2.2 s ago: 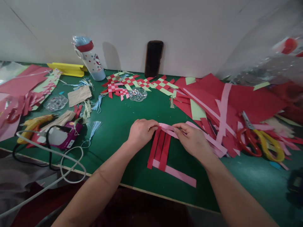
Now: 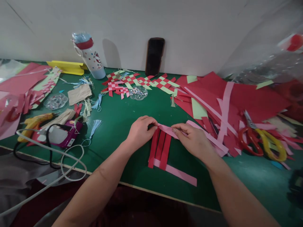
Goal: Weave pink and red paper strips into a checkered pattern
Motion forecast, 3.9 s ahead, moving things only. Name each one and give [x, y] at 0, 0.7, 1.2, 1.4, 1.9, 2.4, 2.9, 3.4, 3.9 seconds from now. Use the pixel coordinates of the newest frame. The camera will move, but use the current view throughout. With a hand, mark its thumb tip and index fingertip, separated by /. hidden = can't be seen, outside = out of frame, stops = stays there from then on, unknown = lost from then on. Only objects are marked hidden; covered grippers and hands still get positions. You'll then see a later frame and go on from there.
pink paper strip: [171, 131] [173, 134] [172, 135] [172, 135] [173, 133] [168, 145] [171, 159] [172, 162] [174, 162]
red paper strip: [154, 146] [153, 146] [153, 147] [153, 147] [154, 140] stops
red paper strip: [160, 146] [160, 146] [160, 146] [160, 146] [160, 144] [161, 140] stops
left hand: [153, 126]/[157, 127] [152, 127]/[155, 128] [150, 172]/[150, 153] [149, 167]/[150, 158] [149, 160]/[152, 156] [149, 160]/[150, 156] [149, 160]/[150, 157] [156, 174]/[158, 163] [156, 174]/[158, 164]
right hand: [174, 128]/[170, 129] [174, 130]/[170, 128] [173, 131]/[171, 132] [172, 131]/[171, 132] [173, 130]/[171, 130] [168, 140]/[163, 139] [168, 154]/[162, 152] [170, 155]/[165, 153] [174, 150]/[170, 149]

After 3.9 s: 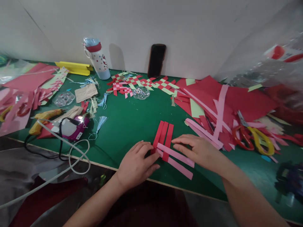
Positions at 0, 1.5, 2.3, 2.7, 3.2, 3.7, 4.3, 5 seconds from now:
pink paper strip: [174, 154] [174, 157] [175, 158] [170, 154] [172, 154] [173, 143] [169, 135] [171, 138]
red paper strip: [158, 134] [160, 134] [160, 135] [159, 133] [162, 133] [162, 133] [163, 131] [160, 142]
red paper strip: [163, 135] [163, 139] [163, 135] [163, 135] [166, 134] [166, 133] [162, 143] [162, 144]
red paper strip: [169, 140] [168, 142] [168, 144] [168, 139] [170, 139] [169, 142] [168, 144] [168, 146]
left hand: [158, 164]/[160, 155] [157, 164]/[159, 155] [157, 163]/[160, 154] [157, 156]/[158, 147] [155, 145]/[153, 142] [154, 144]/[155, 140] [153, 144]/[154, 144] [153, 143]/[154, 137]
right hand: [175, 143]/[170, 143] [164, 149]/[159, 148] [163, 143]/[156, 139] [170, 156]/[172, 150] [171, 151]/[176, 155] [170, 136]/[174, 136] [170, 130]/[173, 130] [163, 128]/[161, 125]

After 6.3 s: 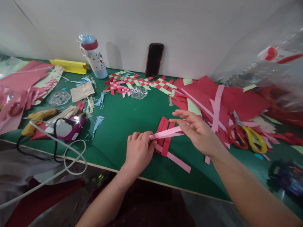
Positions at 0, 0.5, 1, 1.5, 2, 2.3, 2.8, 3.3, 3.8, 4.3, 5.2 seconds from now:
pink paper strip: [167, 133] [165, 136] [165, 138] [163, 138] [158, 138] [156, 140] [166, 141] [166, 142] [165, 140] [168, 142] [168, 139]
pink paper strip: [171, 157] [173, 157] [173, 157] [159, 148] [161, 149] [161, 149] [173, 158] [166, 152] [174, 158] [177, 160] [172, 158]
red paper strip: [168, 140] [168, 139] [168, 139] [169, 133] [170, 139] [171, 126] [170, 141] [172, 146] [171, 144] [172, 138] [170, 141]
left hand: [153, 141]/[152, 136] [155, 157]/[158, 148] [157, 165]/[158, 151] [158, 165]/[159, 151] [157, 165]/[159, 151] [157, 165]/[159, 151] [157, 165]/[158, 151] [157, 165]/[158, 151] [157, 165]/[160, 152] [173, 184]/[176, 162] [157, 173]/[158, 152]
right hand: [178, 122]/[173, 112] [177, 129]/[173, 128] [178, 150]/[171, 141] [167, 154]/[159, 144] [166, 142]/[153, 134] [162, 142]/[149, 135] [176, 147]/[168, 139] [176, 155]/[171, 143] [175, 151]/[171, 140] [181, 162]/[181, 158] [181, 155]/[175, 148]

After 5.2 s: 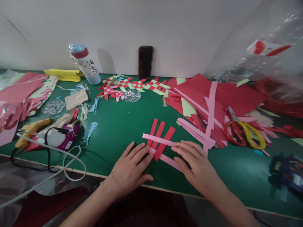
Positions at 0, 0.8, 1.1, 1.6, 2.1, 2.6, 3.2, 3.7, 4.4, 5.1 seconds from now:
pink paper strip: [162, 141] [161, 140] [160, 140] [163, 147] [166, 149] [165, 150] [160, 147] [160, 147] [157, 146] [155, 145]
pink paper strip: [167, 160] [166, 159] [166, 159] [166, 159] [166, 159] [167, 159] [165, 157] [164, 157] stops
red paper strip: [164, 143] [164, 142] [164, 142] [164, 142] [164, 142] [164, 142] [161, 138] stops
left hand: [152, 177]/[153, 155] [152, 174]/[154, 154] [152, 174]/[154, 154] [153, 174]/[154, 154] [152, 173]/[153, 154] [152, 173]/[153, 154] [152, 173]/[152, 152] [151, 173]/[153, 157] [151, 173]/[154, 156] [148, 170]/[150, 154]
right hand: [176, 157]/[170, 149] [172, 142]/[173, 141] [172, 143]/[174, 146] [173, 148]/[172, 151] [176, 152]/[175, 152] [177, 149]/[177, 143] [159, 154]/[158, 145] [164, 146]/[160, 138] [159, 144]/[155, 136] [157, 143]/[151, 136]

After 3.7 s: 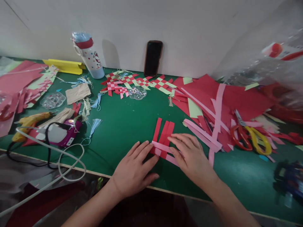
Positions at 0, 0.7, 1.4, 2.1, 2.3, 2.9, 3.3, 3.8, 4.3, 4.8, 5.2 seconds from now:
pink paper strip: [166, 148] [163, 147] [161, 146] [164, 147] [169, 149] [175, 151] stops
left hand: [156, 175]/[158, 158] [157, 175]/[160, 157] [154, 171]/[155, 156] [154, 170]/[158, 155] [154, 171]/[158, 155] [168, 178]/[166, 156] [166, 178]/[165, 156] [164, 181]/[163, 158] [159, 165]/[162, 156] [162, 154]/[162, 149] [160, 151]/[161, 147]
right hand: [171, 148]/[167, 139] [165, 145]/[160, 136] [163, 144]/[156, 136] [169, 144]/[162, 135] [175, 156]/[172, 142] [175, 158]/[173, 142] [175, 158]/[173, 142] [176, 159]/[174, 145] [180, 154]/[176, 151] [181, 154]/[176, 149] [182, 150]/[182, 154]

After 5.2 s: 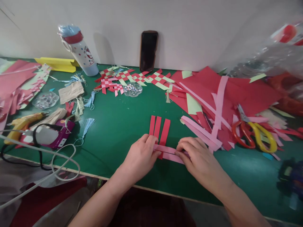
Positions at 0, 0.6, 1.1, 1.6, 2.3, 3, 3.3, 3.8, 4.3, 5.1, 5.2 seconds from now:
pink paper strip: [169, 150] [172, 144] [175, 149] [173, 151] [168, 144] [157, 144] [155, 144] [156, 147] [158, 152] [175, 147] [174, 147]
red paper strip: [157, 129] [157, 129] [157, 129] [157, 128] [157, 128] [157, 129] [157, 131] [164, 130] [166, 165] [164, 160] [165, 160]
left hand: [155, 150]/[157, 146] [157, 147]/[156, 146] [156, 152]/[156, 142] [158, 152]/[157, 144] [157, 147]/[155, 146] [153, 144]/[155, 147] [154, 145]/[155, 146] [150, 145]/[154, 147] [148, 146]/[153, 147] [147, 150]/[157, 139] [149, 150]/[158, 141]
right hand: [178, 149]/[179, 153] [182, 144]/[176, 138] [179, 148]/[180, 154] [183, 150]/[179, 150] [171, 140]/[169, 138] [160, 119]/[160, 120] [160, 119]/[160, 121] [169, 129]/[164, 128] [179, 170]/[169, 174] [184, 175]/[170, 178] [184, 173]/[171, 177]

